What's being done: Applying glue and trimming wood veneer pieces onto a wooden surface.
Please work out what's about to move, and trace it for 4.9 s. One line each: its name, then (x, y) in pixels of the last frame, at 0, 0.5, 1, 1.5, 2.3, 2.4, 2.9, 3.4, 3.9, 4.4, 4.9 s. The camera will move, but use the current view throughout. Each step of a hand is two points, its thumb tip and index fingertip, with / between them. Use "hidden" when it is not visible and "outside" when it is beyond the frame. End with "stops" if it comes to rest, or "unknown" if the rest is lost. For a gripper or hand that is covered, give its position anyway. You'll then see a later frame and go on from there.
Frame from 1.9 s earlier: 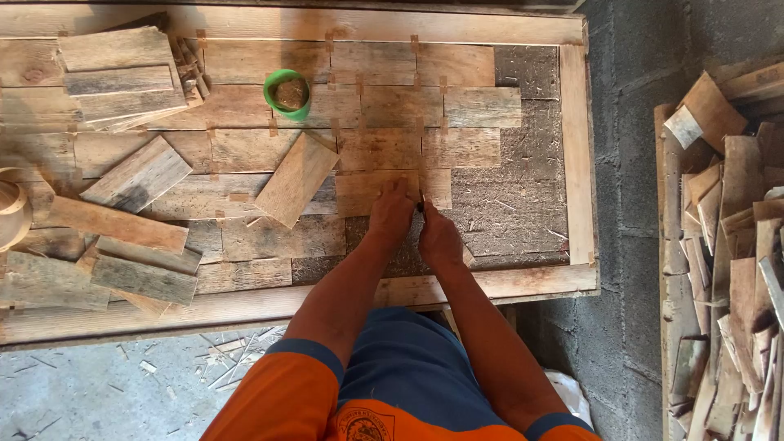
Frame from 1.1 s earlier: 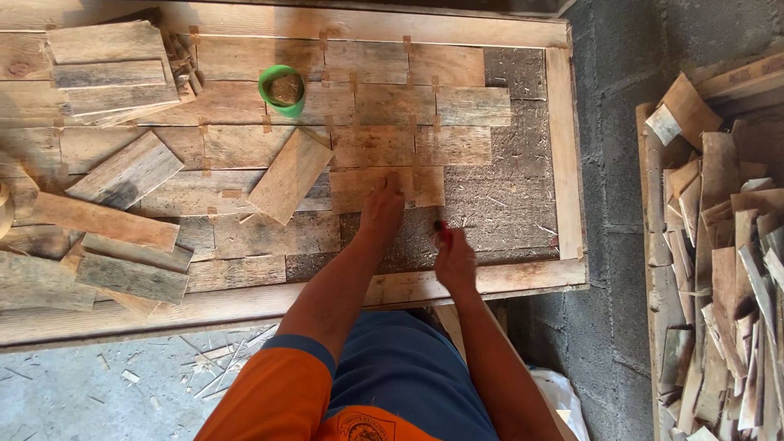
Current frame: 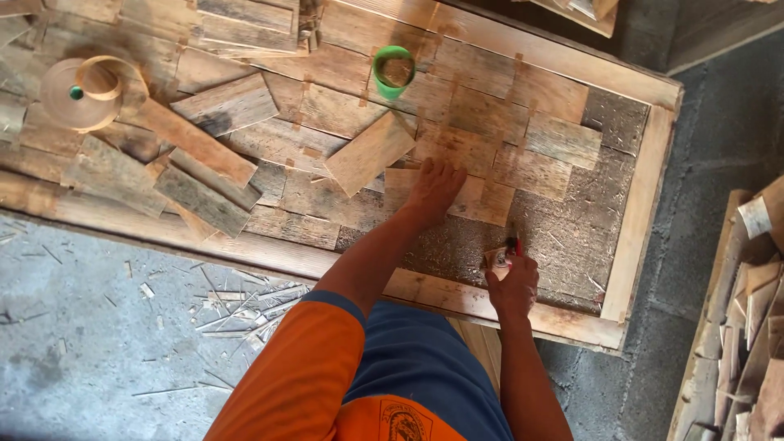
red utility knife: (516, 249) (512, 255) (482, 239) (466, 233) (478, 226) (479, 226) (484, 226) (494, 238) (484, 245) stops
small veneer offcut: (495, 261) (485, 257) (453, 246) (438, 246) (443, 232) (443, 232) (446, 231) (454, 242) (447, 249) stops
tan rectangular veneer piece: (425, 194) (421, 189) (364, 156) (367, 145) (402, 235) (401, 226) (396, 216) (410, 234) stops
orange-brown rectangular veneer piece: (370, 153) (370, 153) (370, 153) (370, 153) (370, 153) (370, 153) (370, 153) (370, 153) (366, 150) (377, 153) (288, 135)
left hand: (439, 213)/(461, 168) (438, 193)/(458, 158) (386, 170)/(370, 129) (390, 163)/(364, 107) (424, 254)/(420, 226) (423, 238)/(416, 210) (421, 216)/(392, 174) (378, 179)/(364, 154) (363, 179)/(344, 147) (370, 182)/(352, 147) (301, 159)/(295, 158)
right hand: (486, 274)/(509, 259) (488, 270)/(508, 257) (461, 260)/(478, 244) (448, 259)/(464, 242) (453, 241)/(474, 231) (453, 240)/(475, 230) (457, 234)/(480, 228) (466, 245)/(489, 241) (459, 255)/(484, 246) stops

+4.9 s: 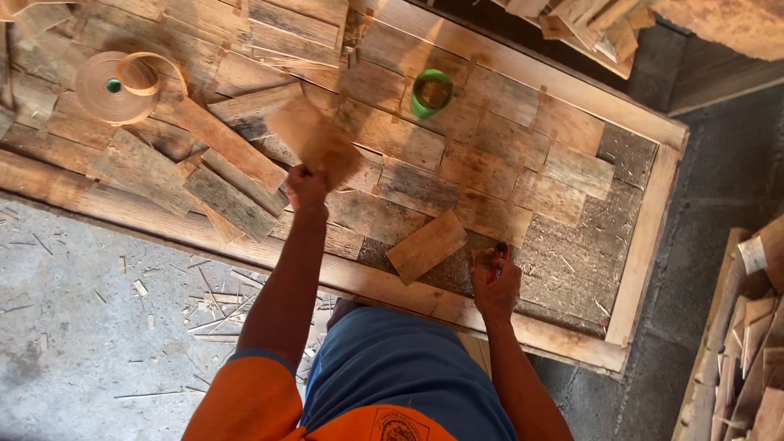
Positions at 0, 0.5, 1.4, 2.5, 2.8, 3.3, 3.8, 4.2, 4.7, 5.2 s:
red utility knife: (499, 260) (513, 262) (581, 394) (505, 249) (522, 254) (543, 261) (546, 257) (530, 252) (503, 249) (510, 267)
small veneer offcut: (484, 260) (498, 258) (557, 374) hidden hidden hidden hidden hidden hidden hidden
tan rectangular veneer piece: (426, 246) (426, 246) (428, 243) (367, 209) (391, 228) (456, 238) (455, 226) (416, 208) (452, 233) (460, 245)
orange-brown rectangular veneer piece: (315, 142) (287, 133) stops
left hand: (326, 166)/(320, 164) (307, 157)/(289, 157) (406, 249)/(405, 243) (335, 217)/(339, 218) (358, 227)/(360, 226) (438, 220)/(434, 221) (428, 214)/(424, 198) (383, 194)/(377, 182) (415, 213)/(417, 198) (417, 227)/(423, 220)
right hand: (473, 270)/(496, 262) (487, 266)/(507, 265) (573, 386)/(572, 391) (491, 265)/(495, 250) (502, 270)/(509, 254) (519, 270)/(530, 258) (520, 268)/(530, 257) (520, 263)/(520, 254) (491, 249)/(494, 242) (498, 259)/(504, 254)

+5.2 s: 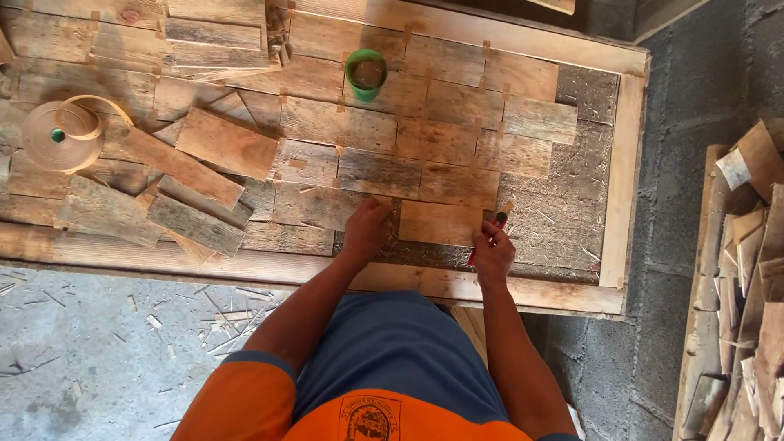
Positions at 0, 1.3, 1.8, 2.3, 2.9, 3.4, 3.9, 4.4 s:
red utility knife: (490, 235) (440, 226) (448, 192) (441, 189) (434, 193) (430, 189) (433, 188) (440, 196)
tan rectangular veneer piece: (440, 224) (407, 201) (414, 199) (419, 200) (416, 206) (412, 203) (413, 201) (419, 209)
large veneer sheet with curved notch: hidden hidden hidden outside outside outside outside (197, 37)
left hand: (384, 217)/(389, 208) (374, 227)/(363, 214) (371, 230)/(365, 220) (320, 201)/(315, 197) outside outside outside (189, 135)/(188, 142)
right hand: (476, 231)/(482, 223) (432, 215)/(434, 211) (436, 196)/(436, 202) (416, 203)/(438, 179) (415, 213)/(432, 188) (414, 206)/(430, 184) (415, 208)/(433, 186) (420, 215)/(439, 191)

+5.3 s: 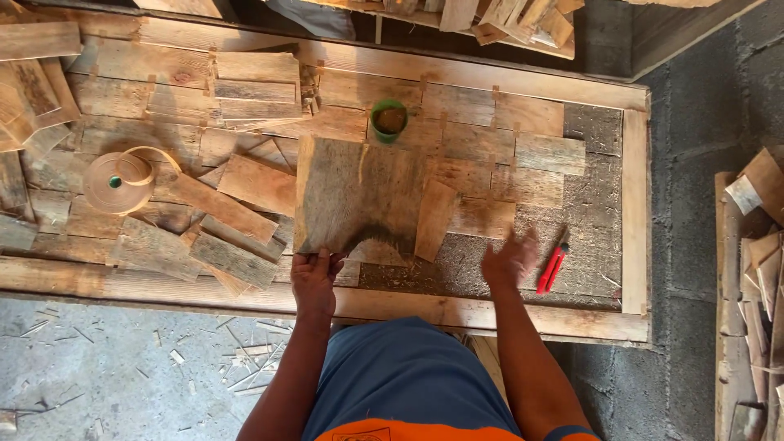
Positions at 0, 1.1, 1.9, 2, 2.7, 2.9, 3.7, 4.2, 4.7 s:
tan rectangular veneer piece: (434, 219) (436, 214) (426, 227) (428, 227) (483, 275) (480, 285) (463, 255) (447, 244) (454, 247)
large veneer sheet with curved notch: (359, 198) (372, 225) (328, 227) (342, 224) (427, 217) (442, 221) (478, 239) stops
left hand: (324, 250)/(319, 242) (329, 275)/(327, 266) (293, 283)/(287, 275) (304, 278)/(299, 268) (389, 256)/(386, 247) (408, 260)/(402, 258) (426, 267)/(425, 265) (427, 265)/(423, 257) (430, 253)/(426, 248)
right hand: (488, 244)/(515, 224) (440, 236)/(456, 188) (437, 235)/(458, 194) (438, 232)/(457, 200) (505, 239)/(501, 234) (492, 245)/(489, 244) (485, 227)/(490, 224) (457, 211)/(465, 202) (472, 215)/(477, 199)

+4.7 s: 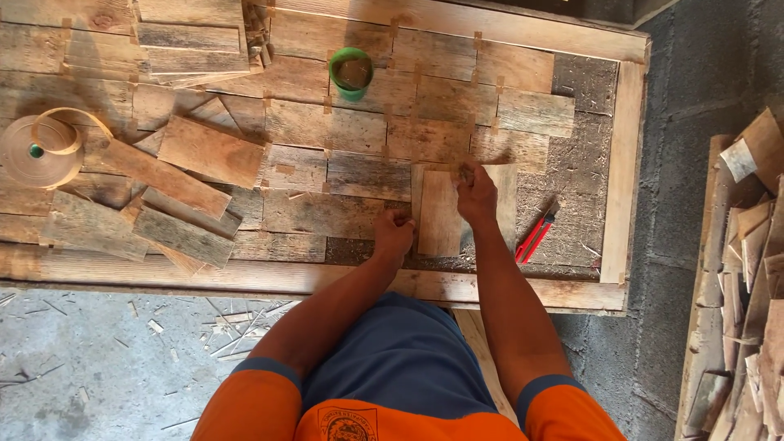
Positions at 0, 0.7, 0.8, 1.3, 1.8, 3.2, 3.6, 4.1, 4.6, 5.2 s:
tan rectangular veneer piece: (440, 213) (448, 199) (449, 197) stops
large veneer sheet with curved notch: (464, 208) (481, 203) (482, 201) stops
left hand: (413, 221)/(409, 215) (419, 214)/(426, 209) (422, 220)/(433, 207) (430, 236)/(435, 207) (429, 235)/(435, 205) (434, 191)/(431, 190) (439, 165)/(448, 154) (442, 158)/(451, 144) (439, 159)/(450, 144) (429, 192)/(410, 176)
right hand: (459, 180)/(465, 162) (466, 169)/(475, 157) (464, 166)/(473, 154) (463, 166)/(473, 153) (462, 168)/(472, 149) (449, 239)/(458, 206) stops

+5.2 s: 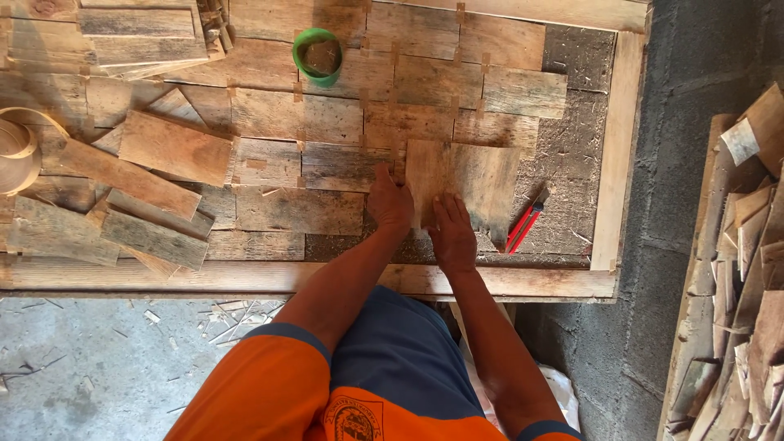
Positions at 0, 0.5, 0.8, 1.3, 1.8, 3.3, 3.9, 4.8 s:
red utility knife: (526, 223) (526, 223) (526, 223) (526, 223) (527, 226) (448, 165) (449, 169) (447, 184)
left hand: (407, 184)/(386, 167) (406, 182)/(393, 149) (429, 218)/(442, 189) (430, 214)/(438, 186) (429, 201)/(439, 179) (430, 201)/(443, 165) (430, 201)/(444, 166) (429, 208)/(442, 170)
right hand: (428, 228)/(436, 199) (430, 232)/(436, 201) (432, 226)/(442, 198) (537, 213)/(549, 212) (527, 218)/(547, 213) (447, 185)/(460, 161) (453, 194)/(456, 169) (452, 216)/(456, 187)

